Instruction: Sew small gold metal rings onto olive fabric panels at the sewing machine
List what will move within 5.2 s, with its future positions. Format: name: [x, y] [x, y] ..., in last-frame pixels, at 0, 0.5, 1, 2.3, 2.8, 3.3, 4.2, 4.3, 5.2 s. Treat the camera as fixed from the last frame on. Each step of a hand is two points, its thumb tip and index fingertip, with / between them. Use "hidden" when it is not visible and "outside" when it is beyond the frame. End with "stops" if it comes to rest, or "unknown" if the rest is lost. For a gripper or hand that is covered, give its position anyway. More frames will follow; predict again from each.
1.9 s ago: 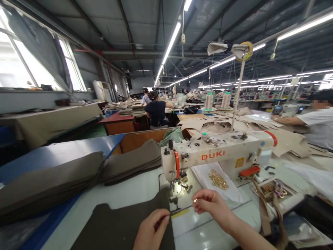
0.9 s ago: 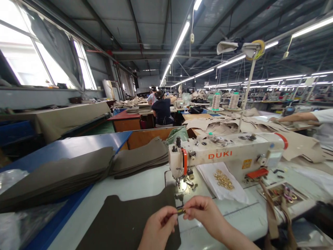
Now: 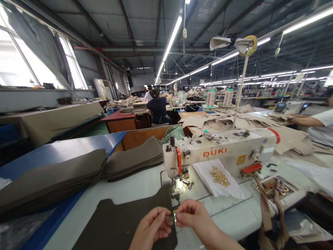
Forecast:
olive fabric panel: [125, 224] [125, 224] [125, 224] [125, 224] [125, 224] [127, 222] [129, 237] stops
small gold ring: [175, 217] [173, 224] [172, 224] [175, 217] [174, 218] [172, 204] [172, 201] [172, 200] hidden
small olive fabric strip: [173, 215] [171, 223] [172, 223] [176, 217] [175, 217] [175, 203] [173, 201] stops
left hand: [171, 213]/[171, 218] [173, 230]/[170, 228] [169, 229]/[166, 226] unknown
right hand: [174, 217]/[176, 217] [171, 226]/[173, 223] [175, 227]/[176, 230] [175, 219]/[178, 223] [177, 219]/[177, 223] [177, 205]/[178, 207] [174, 201]/[173, 206] [175, 199]/[173, 203] [178, 205]/[178, 207]

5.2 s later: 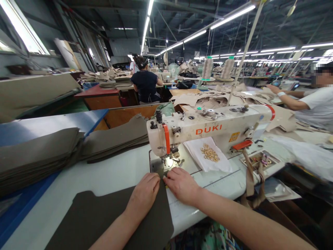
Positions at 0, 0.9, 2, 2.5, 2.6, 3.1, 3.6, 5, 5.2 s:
olive fabric panel: [110, 217] [110, 217] [112, 213] [113, 213] [113, 213] [113, 213] [113, 213] [120, 200] [123, 195]
small olive fabric strip: [162, 178] [162, 178] [165, 179] [165, 178] [165, 178] [165, 178] [165, 178] [164, 171] [165, 166]
left hand: [158, 180]/[160, 185] [157, 180]/[160, 184] [158, 179]/[162, 184] [158, 180]/[161, 184] [158, 180]/[162, 184] [159, 179]/[162, 184] [159, 179]/[162, 183] [162, 170]/[165, 174] [162, 166]/[166, 169]
right hand: [166, 183]/[167, 184] [166, 184]/[166, 184] [173, 205]/[170, 199] [164, 200]/[163, 199] [163, 200]/[162, 199] [164, 200]/[163, 199] [164, 199]/[162, 199] [166, 180]/[167, 180] [166, 176]/[167, 176]

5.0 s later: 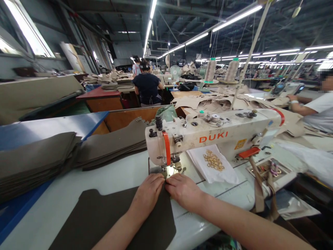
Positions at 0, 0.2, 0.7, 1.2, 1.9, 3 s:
olive fabric panel: [114, 217] [118, 209] [120, 204] [120, 204] [118, 210] [121, 200]
small olive fabric strip: [165, 181] [165, 175] [166, 173] [165, 173] [165, 175] [165, 171]
left hand: [162, 180]/[165, 184] [162, 175]/[166, 178] [162, 172]/[166, 175] [161, 171]/[165, 174] [160, 180]/[165, 174] [160, 177]/[165, 172]
right hand: [167, 191]/[167, 191] [167, 186]/[168, 186] [167, 182]/[167, 182] [167, 182]/[167, 182] [168, 188]/[168, 188] [166, 184]/[168, 184]

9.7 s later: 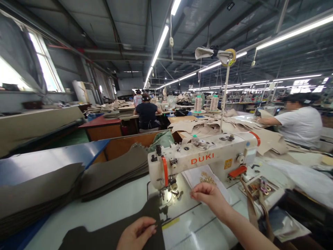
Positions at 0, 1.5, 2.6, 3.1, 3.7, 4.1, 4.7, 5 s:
olive fabric panel: [109, 236] [109, 236] [109, 236] [109, 236] [109, 236] [109, 236] outside outside
small gold ring: [191, 194] [160, 236] [155, 248] [157, 245] [157, 242] [156, 241] [156, 218] [155, 220]
small olive fabric strip: [156, 224] [158, 235] [156, 244] [157, 243] [158, 240] [159, 239] [160, 217] [158, 219]
left hand: [157, 229]/[156, 228] [158, 242]/[155, 240] outside [155, 248]/[150, 248] [155, 245]/[153, 246] [157, 245]/[155, 249] [150, 232]/[154, 214] [151, 227]/[155, 219]
right hand: [192, 194]/[192, 196] [159, 236]/[162, 237] outside/[155, 248] [162, 243]/[161, 247] [157, 248]/[162, 239] [162, 243]/[159, 249] [163, 221]/[162, 221] [158, 220]/[159, 221]

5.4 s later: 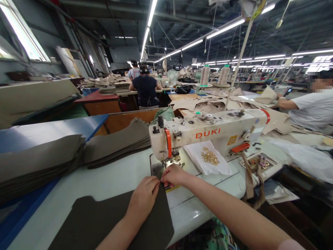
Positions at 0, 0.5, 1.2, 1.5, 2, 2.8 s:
right hand: [162, 182]/[163, 184] [162, 182]/[163, 185] [166, 186]/[165, 186] [167, 186]/[165, 186] [170, 201]/[168, 198] [164, 201]/[163, 201]

